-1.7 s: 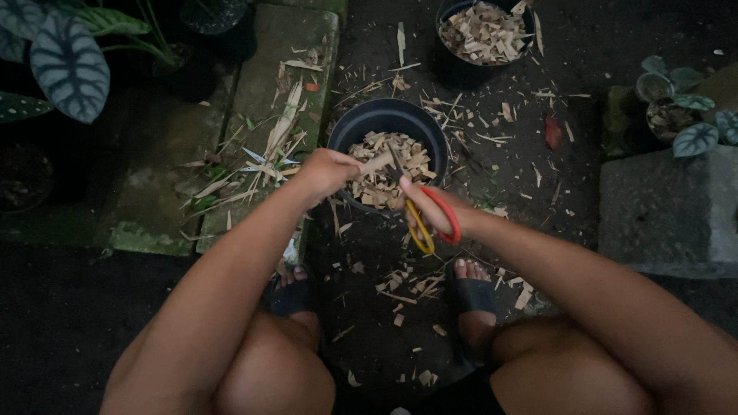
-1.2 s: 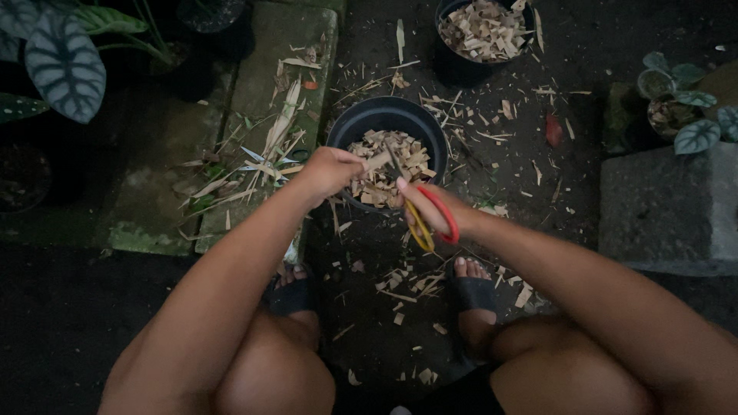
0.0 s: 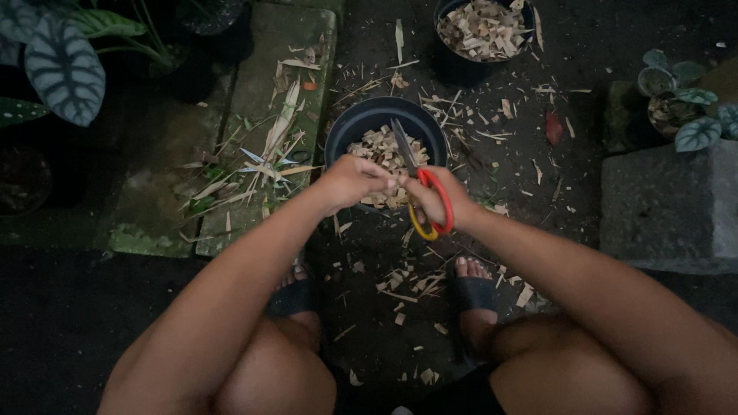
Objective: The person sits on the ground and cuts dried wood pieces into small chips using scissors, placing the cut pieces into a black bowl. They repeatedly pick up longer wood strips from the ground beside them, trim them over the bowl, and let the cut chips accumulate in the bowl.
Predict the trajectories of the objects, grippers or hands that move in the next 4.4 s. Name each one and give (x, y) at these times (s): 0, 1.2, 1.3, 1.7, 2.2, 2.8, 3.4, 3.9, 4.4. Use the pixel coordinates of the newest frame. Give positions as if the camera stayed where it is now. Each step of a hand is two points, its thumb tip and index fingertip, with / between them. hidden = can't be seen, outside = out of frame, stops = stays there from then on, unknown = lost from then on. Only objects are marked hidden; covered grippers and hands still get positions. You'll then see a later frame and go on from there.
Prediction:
red and yellow handled scissors: (420, 180) (428, 171) (428, 174) (420, 185) (418, 187) (417, 197) (414, 199) (411, 201) (408, 201)
flat beige wood strip: hidden (397, 176) (394, 175) (377, 144) (377, 149) (374, 156) (376, 163) stops
left hand: (393, 185)/(393, 183) (378, 182)/(381, 179) (374, 178)/(377, 176) (358, 155)/(361, 150) (359, 160)/(358, 158) (358, 166)/(357, 164) (365, 169)/(365, 169) (364, 170)/(366, 168) (371, 167)/(370, 166)
right hand: (399, 179)/(408, 195) (412, 175)/(415, 181) (411, 175)/(416, 187) (413, 167)/(403, 196) (409, 171)/(399, 197) (404, 169)/(404, 204) (401, 176)/(403, 211) (399, 181)/(397, 212) (393, 185)/(397, 215)

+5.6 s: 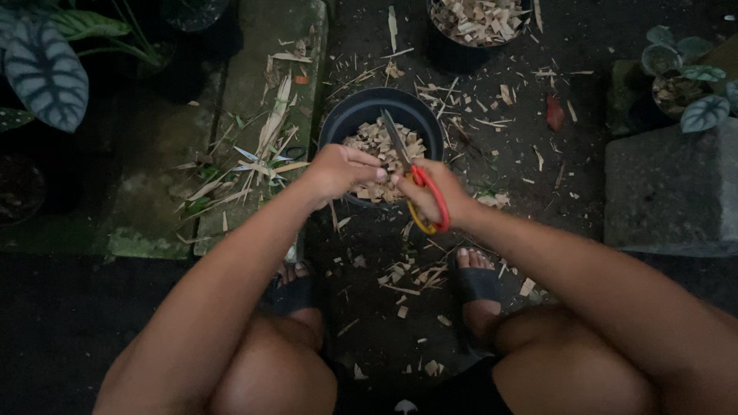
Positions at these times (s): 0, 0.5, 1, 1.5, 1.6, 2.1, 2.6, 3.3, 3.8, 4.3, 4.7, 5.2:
red and yellow handled scissors: (413, 175) (413, 169) (407, 173) (407, 178) (405, 188) (403, 185) (405, 188) (409, 185) (409, 186) (408, 190) (407, 192) (420, 179)
small wood sliver: hidden hidden hidden hidden hidden hidden (366, 163) (366, 143) (367, 145) (370, 148) hidden hidden
left hand: (380, 174)/(379, 167) (389, 172)/(388, 174) (392, 171)/(390, 177) (387, 167)/(391, 176) (382, 174)/(386, 178) (382, 179)/(389, 176) (374, 183)/(372, 189) (369, 149)/(367, 155) (367, 150)/(368, 150) (370, 152)/(371, 153) (371, 154)/(372, 155) (328, 149)/(316, 154)
right hand: (395, 180)/(400, 186) (395, 182)/(395, 176) (393, 183)/(396, 180) (400, 190)/(401, 178) (400, 193)/(401, 177) (399, 192)/(405, 173) (401, 195)/(407, 179) (387, 164)/(393, 193) (390, 164)/(394, 195) (389, 173)/(392, 200) (387, 170)/(386, 202) (397, 149)/(400, 185)

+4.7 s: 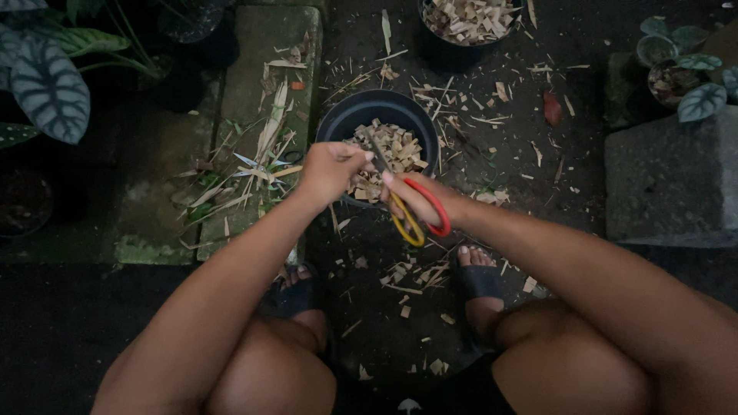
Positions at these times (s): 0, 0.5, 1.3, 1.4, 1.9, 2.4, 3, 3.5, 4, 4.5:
red and yellow handled scissors: (404, 191) (417, 178) (436, 181) (435, 180) (435, 184) (418, 193) (424, 192) (419, 192) stops
narrow yellowish wood strip: hidden hidden hidden hidden hidden (332, 143) (382, 161) (377, 159) (375, 158) hidden
left hand: (369, 155)/(370, 157) (326, 152)/(314, 157) (269, 224)/(250, 216) (272, 223)/(251, 220) (232, 182)/(223, 189) (325, 162)/(325, 158) (371, 168)/(372, 171) (368, 167)/(369, 168) (371, 163)/(372, 164) (373, 161)/(372, 166)
right hand: (383, 170)/(383, 203) (392, 149)/(397, 185) (413, 186)/(428, 200) (414, 185)/(428, 200) (413, 189)/(427, 199) (399, 182)/(406, 204) (405, 171)/(412, 202) (400, 174)/(406, 204) (394, 180)/(403, 208) (392, 186)/(406, 206)

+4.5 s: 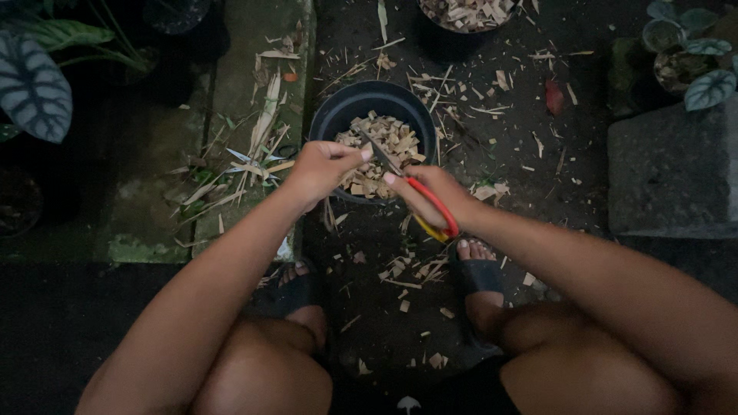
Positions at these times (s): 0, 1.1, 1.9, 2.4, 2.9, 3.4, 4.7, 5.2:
red and yellow handled scissors: (413, 188) (430, 157) (416, 181) (412, 191) (407, 195) (410, 199) (424, 160) (419, 174)
long tan wood strip: hidden (385, 169) (365, 142) (361, 151) (357, 153) (358, 159) hidden hidden
wide tan wood strip: hidden hidden hidden hidden hidden hidden (379, 170) (349, 152)
left hand: (370, 155)/(368, 160) (357, 179)/(360, 179) (343, 158)/(344, 160) (345, 164)/(344, 169) (344, 162)/(344, 167) (351, 162)/(350, 169) (356, 171)/(357, 170) (337, 147)/(339, 148)
right hand: (389, 180)/(404, 201) (411, 160)/(415, 170) (399, 162)/(402, 194) (394, 166)/(396, 201) (388, 173)/(394, 205) (384, 180)/(392, 208) (403, 165)/(406, 169) (406, 157)/(399, 179)

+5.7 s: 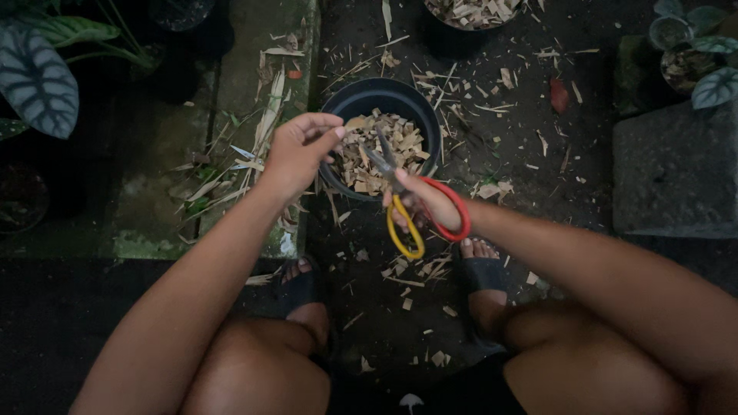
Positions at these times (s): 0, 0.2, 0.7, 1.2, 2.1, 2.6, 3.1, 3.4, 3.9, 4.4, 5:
red and yellow handled scissors: (406, 195) (407, 190) (415, 187) (411, 192) (406, 185) (405, 188) (404, 188) (406, 197) (402, 197) (401, 196) (421, 178)
wide tan wood strip: (357, 124) (365, 135) (361, 137) (363, 126) (371, 155) (363, 147) (357, 143) (364, 155) (358, 144) hidden hidden
left hand: (342, 132)/(342, 125) (350, 143)/(350, 135) (338, 155)/(342, 147) (341, 141)/(345, 137) (350, 167)/(357, 163) (344, 161)/(349, 154) (345, 153)/(346, 147) (356, 159)/(358, 152) (357, 158)/(345, 143) (356, 154)/(343, 140) (329, 149)/(321, 132)
right hand: (404, 167)/(388, 208) (407, 159)/(387, 199) (412, 152)/(400, 193) (408, 168)/(391, 206) (394, 166)/(388, 198) (391, 172)/(384, 199) (388, 172)/(385, 200) (383, 177)/(389, 202) (378, 186)/(391, 207) (377, 189)/(390, 208) (397, 183)/(414, 189)

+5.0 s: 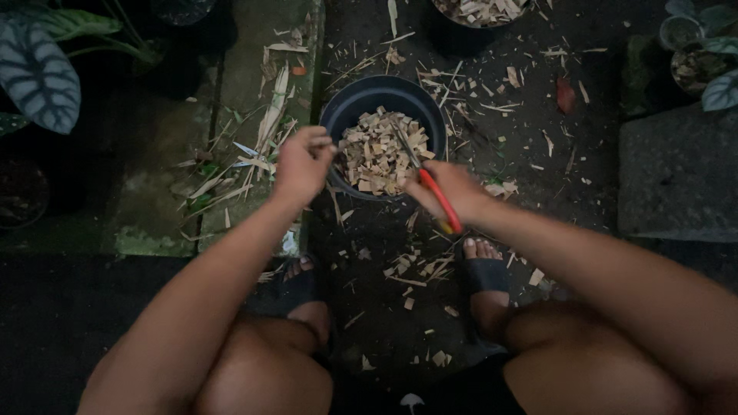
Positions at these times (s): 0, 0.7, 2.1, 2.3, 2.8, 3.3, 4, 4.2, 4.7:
red and yellow handled scissors: (426, 178) (448, 163) (434, 183) (436, 179) (442, 164) (440, 156) (424, 173) (424, 170) (430, 164)
long pale dried strip: (274, 104) (274, 104) (284, 85) (271, 64) outside (297, 22) (377, 133) (380, 141) (374, 131)
left hand: (332, 147)/(325, 129) (246, 107)/(245, 105) (289, 105)/(285, 104) (277, 83)/(272, 79) (229, 17)/(223, 9) (300, 51)/(292, 28) (367, 140)/(367, 137) (369, 147)/(369, 145) (365, 138)/(367, 137)
right hand: (401, 182)/(417, 188) (426, 172)/(439, 178) (405, 187)/(420, 198) (409, 186)/(427, 198) (416, 173)/(430, 181) (412, 164)/(433, 172) (400, 166)/(409, 185) (399, 160)/(411, 186) (407, 144)/(418, 178)

